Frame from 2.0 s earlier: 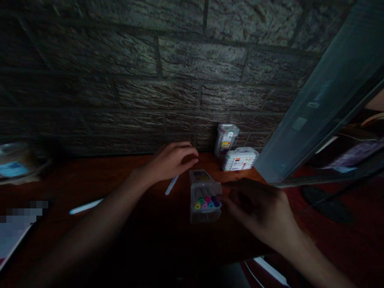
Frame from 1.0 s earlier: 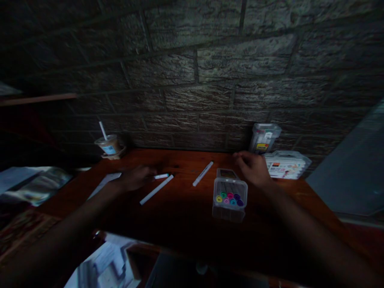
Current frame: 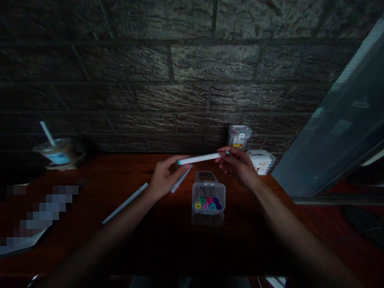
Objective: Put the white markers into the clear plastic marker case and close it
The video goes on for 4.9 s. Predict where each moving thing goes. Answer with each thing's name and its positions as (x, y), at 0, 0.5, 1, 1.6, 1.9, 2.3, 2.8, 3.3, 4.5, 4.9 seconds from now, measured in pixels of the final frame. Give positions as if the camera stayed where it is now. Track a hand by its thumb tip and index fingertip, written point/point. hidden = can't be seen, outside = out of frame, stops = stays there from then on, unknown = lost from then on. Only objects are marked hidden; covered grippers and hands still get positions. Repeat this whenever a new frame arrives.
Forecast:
white marker with teal ends: (202, 158) (181, 164) (186, 161) (191, 165) (188, 163) (186, 163) (187, 163) (187, 163) (187, 164) (187, 167)
left hand: (191, 166)/(192, 159) (193, 171)/(194, 161) (183, 161)/(186, 159) (187, 165)/(187, 161) stops
right hand: (219, 154)/(218, 153) (213, 160)/(213, 159) (214, 160)/(214, 156) (209, 165)/(209, 158) (210, 165)/(210, 158) (210, 165)/(210, 158) (209, 167)/(210, 157) (209, 167)/(210, 157) (210, 163)/(210, 159) (208, 166)/(210, 162)

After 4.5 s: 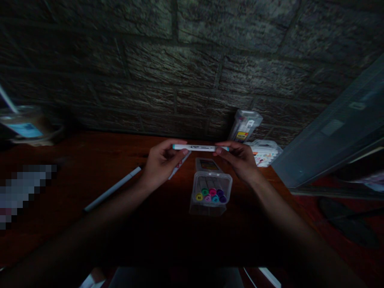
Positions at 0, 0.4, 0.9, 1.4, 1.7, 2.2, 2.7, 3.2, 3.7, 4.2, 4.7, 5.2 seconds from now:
left hand: (189, 151)/(188, 145) (189, 151)/(189, 149) (181, 144)/(186, 143) (178, 141)/(183, 141) (183, 143)/(186, 142) (189, 151)/(187, 151) (179, 145)/(185, 143) (182, 143)/(186, 142) (191, 153)/(188, 150) (181, 143)/(185, 140) (179, 141)/(184, 140) (189, 151)/(188, 150)
right hand: (215, 150)/(215, 146) (213, 153)/(215, 148) (221, 145)/(217, 142) (226, 143)/(219, 139) (222, 145)/(218, 141) (215, 151)/(218, 150) (226, 142)/(219, 141) (222, 144)/(219, 140) (212, 152)/(217, 149) (224, 141)/(219, 141) (225, 141)/(219, 138) (215, 150)/(217, 145)

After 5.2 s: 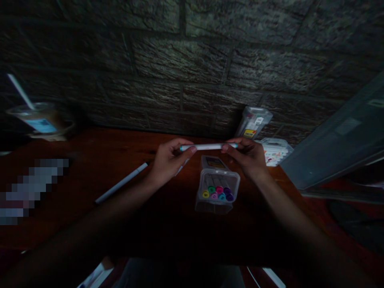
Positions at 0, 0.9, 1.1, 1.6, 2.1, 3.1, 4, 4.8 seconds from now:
left hand: (196, 148)/(194, 147) (185, 140)/(191, 136) (185, 140)/(191, 136) (189, 142)/(192, 138) (198, 150)/(194, 150) (184, 136)/(189, 136) (193, 144)/(193, 140) (187, 139)/(191, 139)
right hand: (222, 148)/(224, 143) (232, 138)/(227, 136) (234, 137)/(227, 136) (228, 141)/(226, 138) (219, 149)/(224, 147) (232, 139)/(225, 136) stops

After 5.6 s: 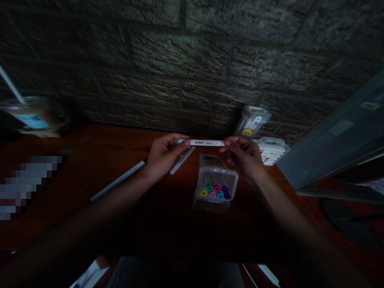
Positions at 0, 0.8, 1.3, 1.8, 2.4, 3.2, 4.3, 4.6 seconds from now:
white marker with teal ends: (206, 142) (206, 137) (202, 136) (248, 143) (234, 155) (218, 113) (225, 99) (229, 94)
left hand: (191, 142)/(190, 140) (181, 133)/(188, 131) (191, 130)/(191, 126) (258, 145)/(266, 136) (244, 156)/(246, 147) (210, 127)/(209, 129) (204, 110)/(202, 101) (203, 104)/(205, 95)
right hand: (225, 141)/(225, 142) (233, 136)/(225, 136) (218, 149)/(219, 145) (225, 148)/(223, 141) (222, 151)/(219, 139) (218, 112)/(222, 107) (258, 103)/(247, 97) (265, 89)/(252, 93)

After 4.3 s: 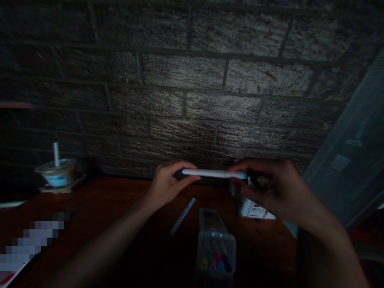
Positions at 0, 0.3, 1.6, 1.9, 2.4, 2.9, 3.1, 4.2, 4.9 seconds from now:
white marker with teal ends: (213, 173) (215, 171) (214, 173) (213, 172) (214, 174) (214, 174) (217, 174) (233, 277) (214, 258)
left hand: (199, 177)/(197, 171) (198, 174)/(199, 167) (197, 174)/(201, 167) (195, 172)/(199, 167) (195, 172)/(199, 169) (194, 172)/(198, 170) (195, 173)/(198, 176) (205, 186)/(208, 189) (209, 199)/(211, 201)
right hand: (234, 182)/(226, 176) (234, 176)/(229, 173) (230, 185)/(222, 176) (231, 182)/(223, 175) (233, 186)/(223, 179) (233, 183)/(225, 177) (235, 180)/(229, 176) outside (218, 263)/(211, 263)

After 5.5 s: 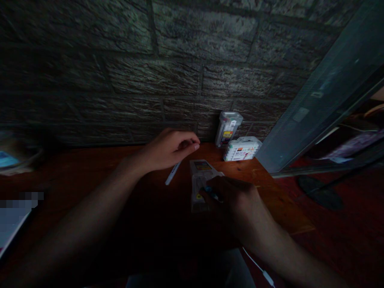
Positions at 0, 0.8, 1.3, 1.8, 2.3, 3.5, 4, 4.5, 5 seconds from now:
white marker with black ends: hidden (118, 201) (118, 201) (118, 199) (167, 143) (189, 120) (184, 112) (184, 105) (187, 111)
left hand: (199, 147)/(200, 148) (187, 147)/(184, 148) (157, 172)/(153, 175) (124, 197)/(125, 187) (162, 150)/(165, 149) (178, 124)/(175, 122) (166, 112)/(167, 110) (151, 103)/(162, 103) (170, 117)/(168, 111)
right hand: (209, 191)/(207, 194) (252, 216)/(240, 213) unknown

